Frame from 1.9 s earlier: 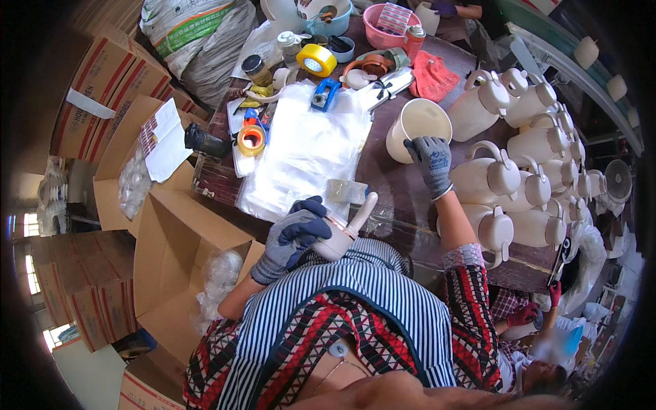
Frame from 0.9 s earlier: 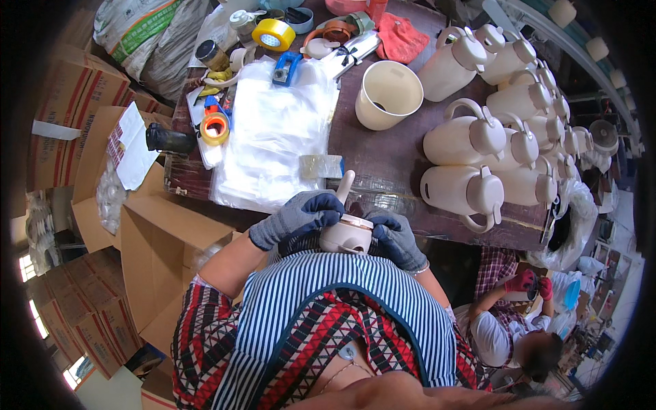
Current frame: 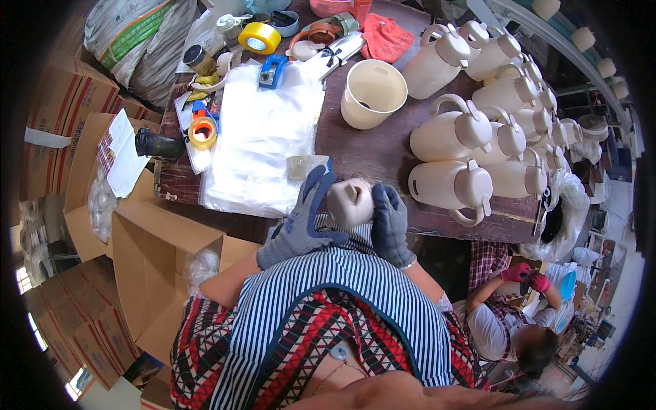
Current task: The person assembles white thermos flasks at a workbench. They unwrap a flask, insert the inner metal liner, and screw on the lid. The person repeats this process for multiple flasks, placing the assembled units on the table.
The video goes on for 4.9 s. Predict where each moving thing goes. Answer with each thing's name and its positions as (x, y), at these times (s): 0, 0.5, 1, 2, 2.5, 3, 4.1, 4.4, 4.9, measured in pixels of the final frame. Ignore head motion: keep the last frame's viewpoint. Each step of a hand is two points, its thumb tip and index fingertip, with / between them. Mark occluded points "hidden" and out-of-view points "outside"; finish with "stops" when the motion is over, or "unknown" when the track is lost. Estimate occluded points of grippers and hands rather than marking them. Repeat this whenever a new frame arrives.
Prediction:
white flask top with handle and spout: (351, 202) (337, 128) (349, 176) (353, 184) (354, 191) (355, 189) (352, 193) stops
thin metallic trim ring: (347, 183) (346, 137) (348, 179) (363, 186) (373, 184) (373, 184) (383, 190) (371, 200) (372, 198)
left hand: (344, 234)/(328, 175) (333, 144)/(337, 98) (349, 183)/(358, 146) (359, 203)/(366, 169) (357, 212)/(366, 175) (353, 210)/(360, 167) (353, 212)/(359, 178) (353, 208)/(361, 171) (356, 208)/(363, 173)
right hand: (377, 189)/(369, 192) (337, 156)/(344, 126) (352, 165)/(358, 158) (396, 216)/(395, 202) (396, 209)/(385, 198) (394, 210)/(384, 199) (400, 218)/(395, 208) (385, 238)/(376, 222) (380, 238)/(373, 219)

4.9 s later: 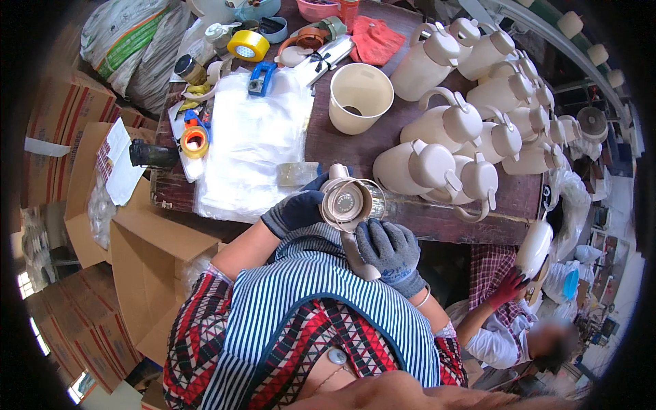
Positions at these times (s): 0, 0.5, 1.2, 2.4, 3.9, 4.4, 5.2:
white flask top with handle and spout: (344, 202) (350, 204) (361, 208) (366, 210) (364, 214) stops
thin metallic trim ring: (359, 205) (361, 208) (384, 206) (390, 210) (383, 214) (381, 220) (377, 221)
left hand: (344, 215)/(351, 179) (349, 215)/(357, 179) (353, 216)/(367, 181) (358, 213)/(376, 186) (357, 225)/(371, 199) (355, 226)/(373, 199) (356, 230)/(376, 201)
right hand: (368, 246)/(359, 226) (372, 246)/(364, 228) (396, 233)/(391, 222) (399, 238)/(394, 226) (395, 241)/(390, 229) (381, 260)/(381, 241) (375, 262)/(375, 240)

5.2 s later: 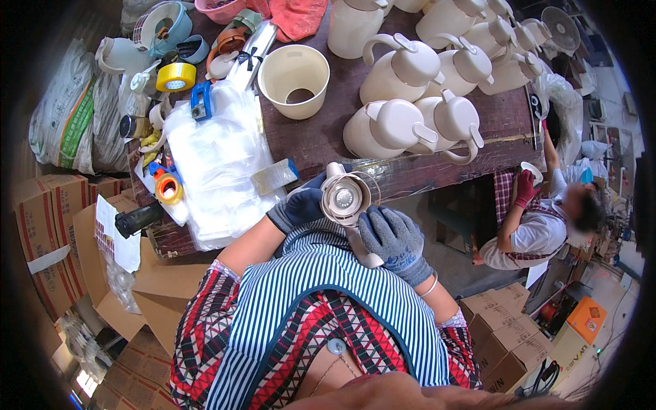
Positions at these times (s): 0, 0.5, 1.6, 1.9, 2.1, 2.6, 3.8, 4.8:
white flask top with handle and spout: (344, 198) (348, 197) (350, 199) (354, 200) (354, 202) (352, 201) (353, 210) (355, 213)
thin metallic trim ring: (356, 197) (359, 193) (354, 197) (360, 199) (361, 201) (359, 202) (360, 207) (361, 211)
left hand: (340, 212)/(350, 175) (340, 203)/(350, 173) (341, 175)/(363, 178) (344, 171)/(367, 179) (343, 167)/(368, 180) (347, 182)/(366, 181) (344, 191)/(366, 183) (344, 195)/(364, 185)
right hand: (370, 238)/(359, 217) (385, 213)/(374, 207) (369, 213)/(381, 184) (369, 210)/(380, 186) (364, 216)/(381, 191) (360, 223)/(379, 197) (369, 220)/(381, 202) (380, 225)/(387, 209)

